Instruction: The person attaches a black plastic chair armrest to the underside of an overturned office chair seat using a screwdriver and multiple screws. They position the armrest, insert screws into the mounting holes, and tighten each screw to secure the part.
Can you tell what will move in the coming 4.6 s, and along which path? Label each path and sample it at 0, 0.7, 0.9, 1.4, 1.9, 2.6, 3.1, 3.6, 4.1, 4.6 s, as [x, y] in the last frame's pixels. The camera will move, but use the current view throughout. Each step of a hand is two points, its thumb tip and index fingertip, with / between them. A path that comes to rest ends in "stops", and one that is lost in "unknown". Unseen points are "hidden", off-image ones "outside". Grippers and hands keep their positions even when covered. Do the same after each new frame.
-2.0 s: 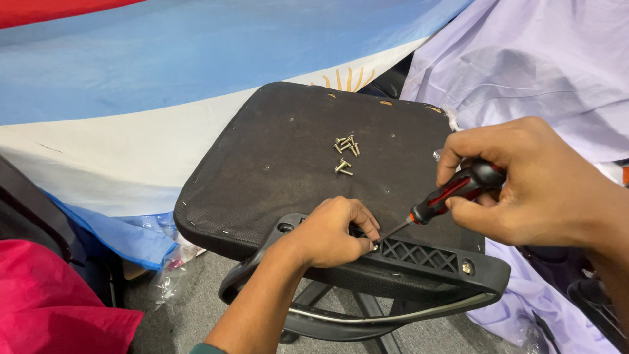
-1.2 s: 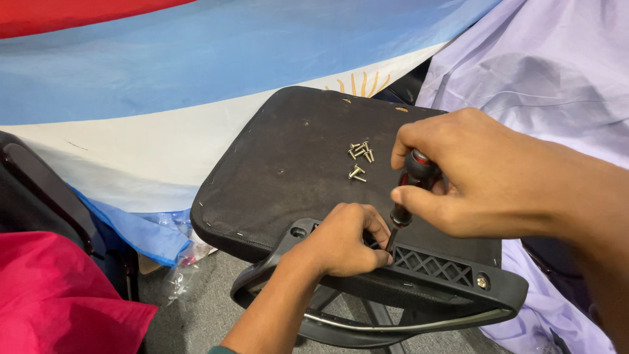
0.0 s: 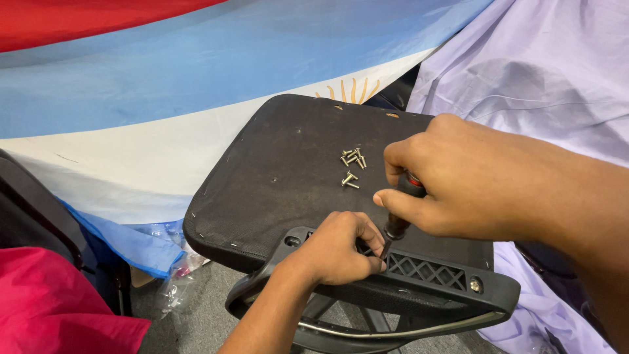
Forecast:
black and red screwdriver: [398, 220] [404, 208] [406, 208] [401, 214] [406, 210] [408, 210] [408, 204] [405, 210] [410, 201] [386, 197]
left hand: [381, 269]/[374, 261] [381, 270]/[376, 262] [381, 269]/[376, 258] [379, 267]/[375, 255] [377, 263]/[376, 253] [378, 266]/[376, 256] [377, 267]/[376, 257] [379, 267]/[375, 257] [381, 302]/[376, 258] [387, 284]/[375, 255]
right hand: [395, 207]/[419, 203] [396, 205]/[411, 190] [396, 203]/[423, 201] [397, 199]/[425, 199] [393, 194]/[414, 183] [406, 185]/[429, 184] [405, 200]/[413, 191] [413, 196]/[441, 196] [402, 181]/[431, 177] [349, 173]/[360, 177]

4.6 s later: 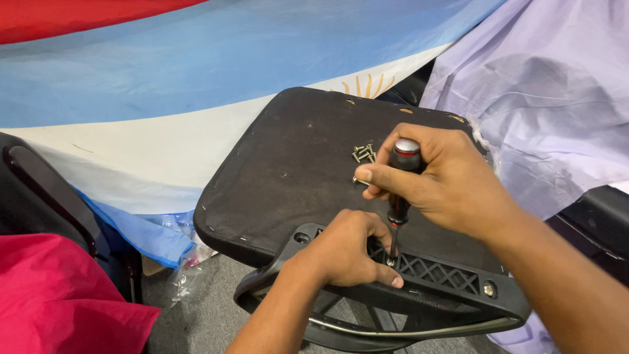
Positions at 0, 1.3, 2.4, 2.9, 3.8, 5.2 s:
black and red screwdriver: [400, 200] [416, 205] [403, 214] [411, 208] [417, 203] [407, 211]
left hand: [398, 288]/[386, 257] [398, 266]/[393, 260] [396, 265]/[398, 263] [393, 262]/[399, 263] [398, 265]/[392, 257] [396, 266]/[400, 262]
right hand: [363, 174]/[374, 178] [413, 152]/[427, 180] [375, 159]/[428, 196] [388, 151]/[429, 193] [410, 128]/[426, 173] [398, 170]/[440, 194]

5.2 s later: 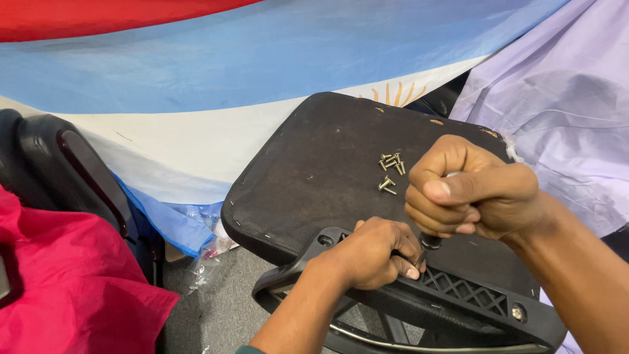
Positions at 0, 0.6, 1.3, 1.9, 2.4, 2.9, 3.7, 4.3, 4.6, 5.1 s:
black and red screwdriver: [438, 222] [444, 218] [441, 219] [448, 227] [463, 224] [452, 224] [451, 218] [450, 228] [449, 228] [444, 222]
right hand: [432, 180]/[474, 207] [438, 139]/[455, 186] [429, 148]/[448, 202] [438, 167]/[469, 218] [488, 143]/[487, 189] [475, 214]/[482, 230] [438, 151]/[456, 192] [438, 169]/[484, 211] [435, 159]/[470, 206] [438, 189]/[450, 213]

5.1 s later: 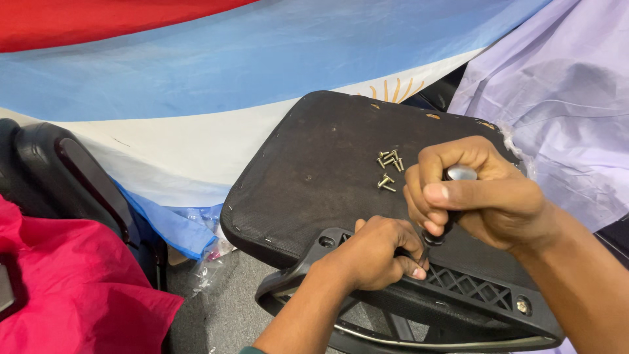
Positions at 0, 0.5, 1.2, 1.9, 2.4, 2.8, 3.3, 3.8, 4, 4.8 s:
black and red screwdriver: [443, 218] [446, 218] [448, 224] [466, 210] [463, 220] [455, 215] [453, 210] [452, 210] [449, 216] [460, 217]
left hand: [423, 275]/[421, 272] [424, 278]/[422, 272] [432, 282]/[412, 274] [432, 281]/[419, 271] [436, 280]/[425, 271] [435, 280]/[423, 273] [433, 276]/[421, 270] stops
right hand: [436, 185]/[449, 208] [428, 151]/[466, 196] [424, 195]/[453, 227] [477, 139]/[477, 166] [436, 210]/[465, 196] [450, 225]/[460, 203] [451, 231]/[445, 203] [428, 240]/[447, 212] [437, 211]/[477, 206] [467, 203]/[486, 197]

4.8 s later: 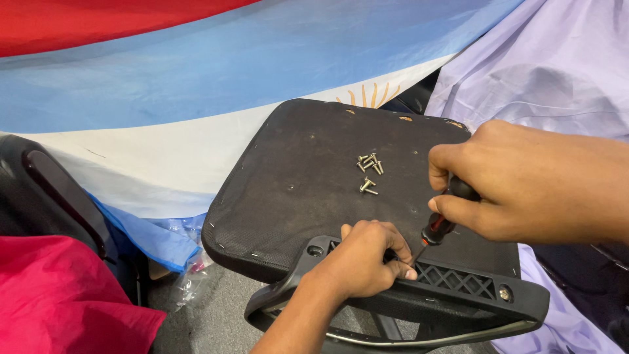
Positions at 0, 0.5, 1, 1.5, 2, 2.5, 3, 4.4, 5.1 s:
black and red screwdriver: [442, 218] [442, 217] [447, 215] [460, 198] [456, 185] [450, 193] [448, 191] [386, 183] [384, 182]
silver screw: [366, 184] [366, 184] [366, 184] [366, 184] [370, 180] [371, 180] [331, 220] [318, 247] [320, 247]
left hand: [414, 277]/[406, 271] [414, 276]/[409, 271] [416, 276]/[407, 271] [416, 277]/[407, 258] [374, 184]/[360, 181] [372, 183]/[372, 178] [334, 223]/[329, 219] [318, 248]/[316, 245] [320, 245]/[320, 244]
right hand: [448, 205]/[465, 198] [435, 199]/[461, 201] [443, 197]/[471, 196] [450, 172]/[484, 178] [448, 168]/[483, 169] [436, 176]/[470, 173] [438, 171]/[473, 169] [380, 167]/[410, 166] [378, 167]/[405, 165]

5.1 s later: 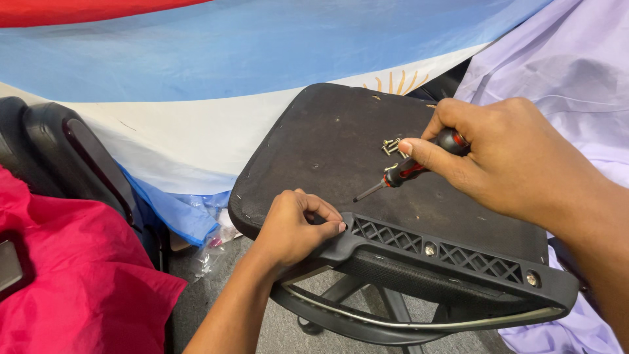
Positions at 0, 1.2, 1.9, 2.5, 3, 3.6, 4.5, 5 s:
black and red screwdriver: [411, 166] [403, 179] [380, 179] [360, 175] stops
left hand: [339, 228]/[338, 227] [335, 227]/[338, 224] [333, 230]/[335, 227] [352, 229]/[345, 219] stops
right hand: [406, 150]/[434, 150] [393, 158]/[420, 159] [378, 174]/[389, 156] [353, 164]/[371, 150] [347, 158]/[370, 150] [351, 159]/[376, 160] [349, 160]/[371, 154] [345, 155]/[366, 146]

